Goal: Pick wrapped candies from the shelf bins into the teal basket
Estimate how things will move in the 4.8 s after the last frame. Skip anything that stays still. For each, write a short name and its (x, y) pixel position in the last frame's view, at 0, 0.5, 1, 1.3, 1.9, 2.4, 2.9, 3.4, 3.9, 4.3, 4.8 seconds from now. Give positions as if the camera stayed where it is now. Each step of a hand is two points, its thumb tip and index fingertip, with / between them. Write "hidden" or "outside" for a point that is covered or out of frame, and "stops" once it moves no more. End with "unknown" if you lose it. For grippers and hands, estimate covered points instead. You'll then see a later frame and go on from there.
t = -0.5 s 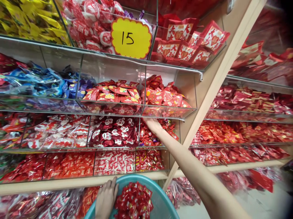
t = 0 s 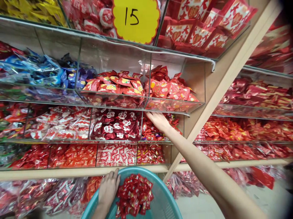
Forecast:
teal plastic basket: (134, 197) (133, 214) outside outside stops
handful of red wrapped candies: hidden (158, 135) (136, 201) (132, 216) (142, 216) (137, 213) (131, 217) (134, 216) (137, 218) (138, 217) outside
left hand: (118, 176)/(118, 168) (119, 176)/(118, 169) (115, 185)/(120, 175) (120, 217)/(133, 197) (130, 193)/(135, 187) (136, 210)/(137, 201) outside/(133, 205) (121, 196)/(118, 196) (127, 186)/(123, 192) (120, 199)/(120, 199) outside/(135, 208)
right hand: (151, 117)/(144, 112) (160, 136)/(153, 127) (132, 189)/(132, 189) (129, 206)/(129, 205) (138, 202)/(138, 201) (135, 200)/(136, 200) (130, 202)/(131, 203) (133, 203)/(134, 203) (136, 204)/(136, 204) (136, 203)/(137, 203) (132, 211)/(132, 209)

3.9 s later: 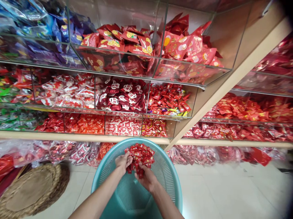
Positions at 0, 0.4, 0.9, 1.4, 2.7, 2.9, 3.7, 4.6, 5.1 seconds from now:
left hand: (132, 151)/(129, 155) (127, 159)/(126, 159) (132, 175)/(139, 166) (136, 153)/(139, 152) (140, 173)/(145, 168) (140, 172)/(144, 165) (136, 178)/(140, 176) (128, 151)/(131, 152) (128, 155)/(128, 157)
right hand: (139, 163)/(139, 163) (139, 162)/(140, 163) (136, 167)/(136, 166) (138, 165)/(137, 166) (141, 159)/(131, 165) (141, 159)/(134, 163) unknown

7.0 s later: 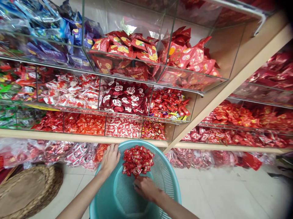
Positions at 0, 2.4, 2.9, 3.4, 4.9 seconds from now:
teal plastic basket: (136, 184) (137, 166) (137, 164) (137, 162) (137, 166)
right hand: (137, 187)/(135, 184) (124, 167)/(121, 165) (161, 103)/(170, 97) (161, 101)/(167, 94) (178, 103)/(178, 102)

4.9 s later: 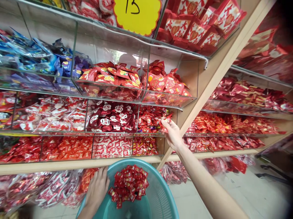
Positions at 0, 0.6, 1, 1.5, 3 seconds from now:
teal plastic basket: (130, 193) (130, 210) (130, 211) stops
handful of red wrapped candies: (164, 125) (128, 174) (110, 199) (114, 213) hidden

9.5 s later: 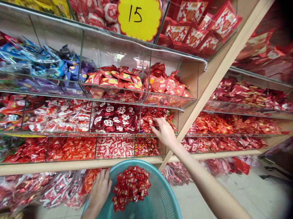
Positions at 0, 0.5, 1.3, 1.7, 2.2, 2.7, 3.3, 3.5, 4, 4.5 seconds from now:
teal plastic basket: (133, 193) (133, 189) (124, 192) (126, 191) (136, 212) outside outside outside outside outside
handful of red wrapped candies: hidden hidden hidden hidden (151, 156) (125, 211) outside outside (116, 218) (116, 218)
left hand: (109, 177)/(109, 168) (107, 178)/(109, 168) (97, 181)/(100, 172) (100, 181)/(102, 173) (109, 184)/(110, 175) (112, 191)/(114, 178) (107, 194)/(108, 181) (107, 193)/(108, 181) (107, 191)/(108, 180) (106, 191)/(108, 179)
right hand: (151, 127)/(152, 121) (143, 120)/(145, 113) (154, 103)/(156, 102) (149, 111)/(149, 109) (148, 158)/(146, 151) (121, 212)/(121, 204) outside outside (124, 201)/(121, 197) (115, 206)/(109, 200)

